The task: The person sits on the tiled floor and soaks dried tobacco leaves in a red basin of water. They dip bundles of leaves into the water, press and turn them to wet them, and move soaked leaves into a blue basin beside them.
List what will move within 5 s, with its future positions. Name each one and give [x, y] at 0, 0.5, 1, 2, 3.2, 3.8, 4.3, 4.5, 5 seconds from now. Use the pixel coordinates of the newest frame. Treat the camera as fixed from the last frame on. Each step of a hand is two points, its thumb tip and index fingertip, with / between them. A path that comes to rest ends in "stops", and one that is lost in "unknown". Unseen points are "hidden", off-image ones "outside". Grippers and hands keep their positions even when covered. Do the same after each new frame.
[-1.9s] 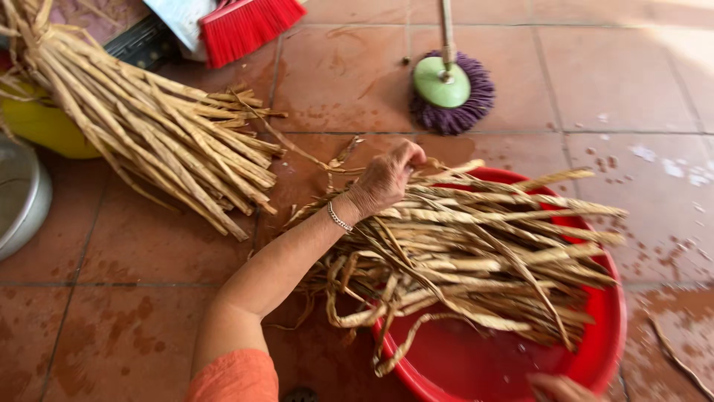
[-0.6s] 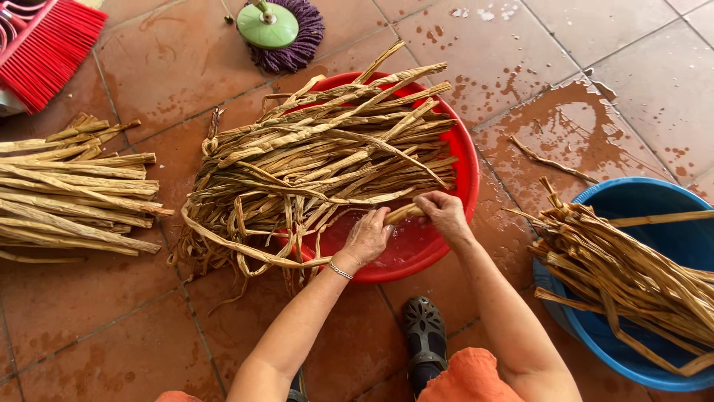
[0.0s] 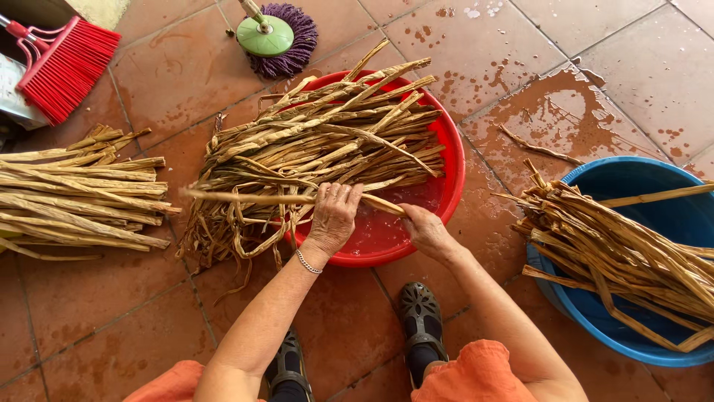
small bunch of long tan dried leaves: [299, 199] [292, 212] [286, 233] [307, 260] [296, 222] [282, 242] [286, 245] [296, 250] [303, 252]
left hand: [348, 199]/[357, 186] [348, 209]/[345, 216] [354, 207]/[354, 204] [384, 243]/[386, 227] [352, 219]/[354, 207] [363, 221]/[359, 221] [373, 236]/[372, 235] [374, 228]/[374, 220] [383, 228]/[386, 219]
right hand: [402, 219]/[398, 202] [396, 226]/[399, 228] [391, 225]/[388, 215] [390, 229]/[397, 230] [397, 223]/[392, 208] [392, 220]/[390, 210] [394, 223]/[393, 222] [394, 225]/[394, 225] [392, 225]/[391, 228]

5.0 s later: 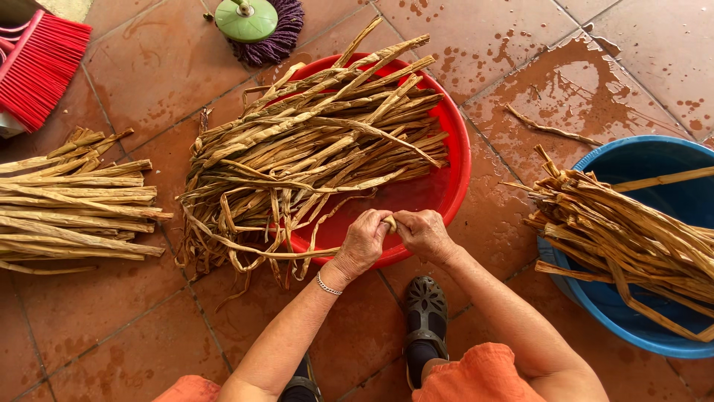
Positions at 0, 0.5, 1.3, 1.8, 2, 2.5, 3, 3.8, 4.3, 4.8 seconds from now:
small bunch of long tan dried leaves: [303, 255] [290, 241] [327, 253] [351, 260] [378, 252] [467, 226] [479, 191] [419, 216] [404, 217] [372, 225]
left hand: [387, 225]/[389, 215] [355, 209]/[361, 201] [425, 206]/[421, 202] [439, 221]/[430, 228] [424, 239]/[414, 249] [402, 265]/[390, 272] [337, 237]/[340, 239] [386, 194]/[378, 193] [381, 236]/[381, 225] [421, 202]/[417, 212]
right hand: [396, 220]/[395, 223] [421, 217]/[418, 198] [435, 185]/[421, 180] [485, 154]/[483, 151] [558, 127]/[550, 124] [685, 111]/[681, 101] outside [451, 179]/[446, 178] [436, 185]/[429, 180] [433, 188]/[418, 193]

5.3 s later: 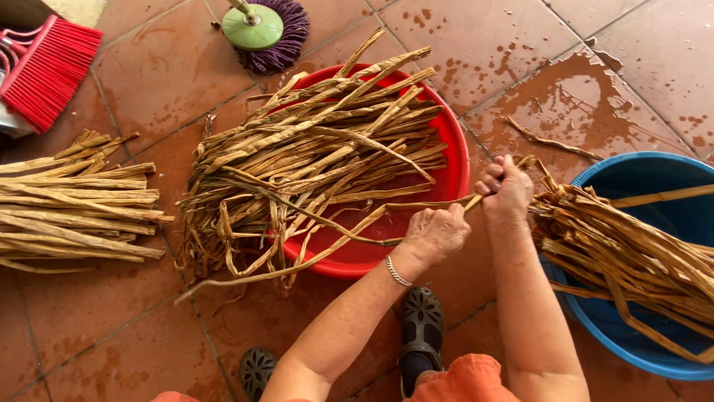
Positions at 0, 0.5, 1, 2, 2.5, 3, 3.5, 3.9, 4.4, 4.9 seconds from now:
small bunch of long tan dried leaves: [396, 223] [453, 223] [466, 209] [431, 258] [397, 221] [438, 221] [487, 195] [490, 178] [462, 179] [470, 164]
left hand: [463, 216]/[453, 217] [401, 255]/[390, 264] [332, 253]/[332, 251] [425, 200]/[419, 199] [466, 200]/[462, 198] [428, 219]/[421, 228] [341, 238]/[333, 243] [335, 233]/[331, 225] [322, 272]/[296, 211] [229, 193]/[242, 166]
right hand: [509, 152]/[501, 159] [674, 149]/[663, 145] [707, 147]/[688, 146] [454, 207]/[450, 203] [480, 187]/[467, 185] [532, 172]/[523, 176] [628, 140]/[617, 137] [687, 112]/[674, 110] [561, 115]/[548, 115] [653, 97]/[637, 97]

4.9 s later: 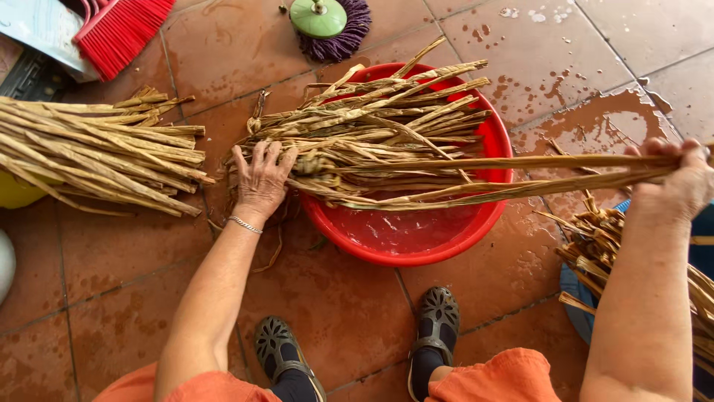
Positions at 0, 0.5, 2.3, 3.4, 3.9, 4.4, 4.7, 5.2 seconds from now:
small bunch of long tan dried leaves: [508, 181] [505, 200] hidden [378, 169] [357, 155] [345, 156] [353, 172] [344, 194]
large bundle of damp tan leaves: [363, 134] [356, 145] [358, 147] [341, 133] [334, 132] [344, 130] [348, 133] [347, 139]
left hand: [277, 168]/[295, 144] [288, 209]/[286, 208] [235, 172]/[240, 166] [240, 167]/[249, 163] [253, 162]/[263, 157] [247, 166]/[253, 166] [244, 159]/[248, 161] [232, 154]/[234, 150]
right hand: [709, 144]/[692, 142] [662, 141]/[643, 134] unknown

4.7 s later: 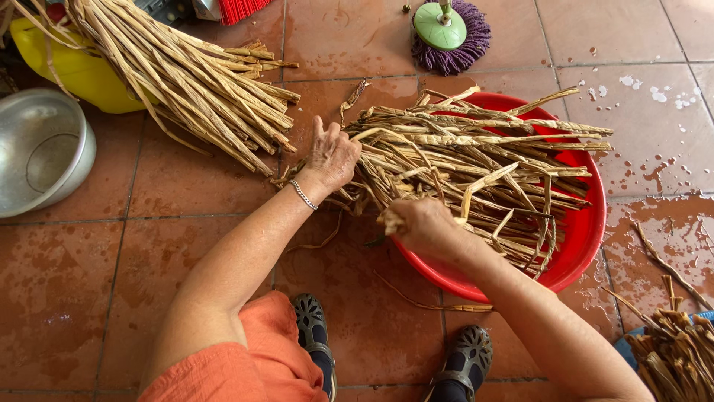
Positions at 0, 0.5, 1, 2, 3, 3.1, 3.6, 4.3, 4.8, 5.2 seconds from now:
small bunch of long tan dried leaves: [457, 207] [446, 226] [476, 274] outside [572, 290] [570, 292] [650, 296] outside [686, 320] [616, 317]
large bundle of damp tan leaves: [457, 164] [455, 170] [446, 170] [436, 181] [447, 185] stops
left hand: [344, 153]/[346, 155] [335, 145]/[339, 141] [322, 136]/[324, 136] [395, 217]/[393, 219] [579, 253]/[579, 255] [586, 253]/[581, 256] [561, 294]/[545, 295] [441, 281]/[435, 280] [506, 274]/[509, 269] [562, 249]/[559, 245]
right hand: [389, 227]/[392, 218] [391, 263]/[377, 243] [416, 286]/[396, 271] outside [604, 244]/[582, 232] [616, 239]/[591, 234] outside outside outside [634, 245]/[620, 244]

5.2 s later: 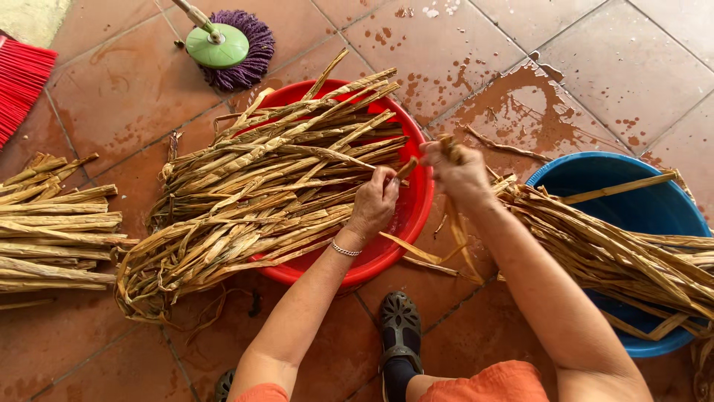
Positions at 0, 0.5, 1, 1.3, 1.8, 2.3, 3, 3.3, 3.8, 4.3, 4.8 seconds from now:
small bunch of long tan dried leaves: [454, 212] [425, 209] [475, 173] [497, 181] [500, 185] [517, 210] [431, 224] [424, 223] [448, 187] [500, 175] [535, 177]
left hand: [396, 181]/[395, 179] [421, 166]/[416, 174] [389, 227]/[389, 229] [359, 252]/[356, 256] [305, 264]/[305, 262] [367, 211]/[367, 210] [401, 172]/[409, 174] [402, 180]/[410, 191] [393, 216]/[394, 234] [348, 250]/[349, 259] [332, 231]/[339, 226]
right hand: [431, 148]/[425, 152] [434, 126]/[425, 134] [557, 93]/[542, 98] [620, 97]/[605, 97] [629, 93]/[618, 102] [596, 78]/[587, 98] [410, 158]/[405, 157] [409, 149]/[402, 156] [505, 87]/[504, 93] [606, 87]/[595, 92] [656, 61]/[645, 79]

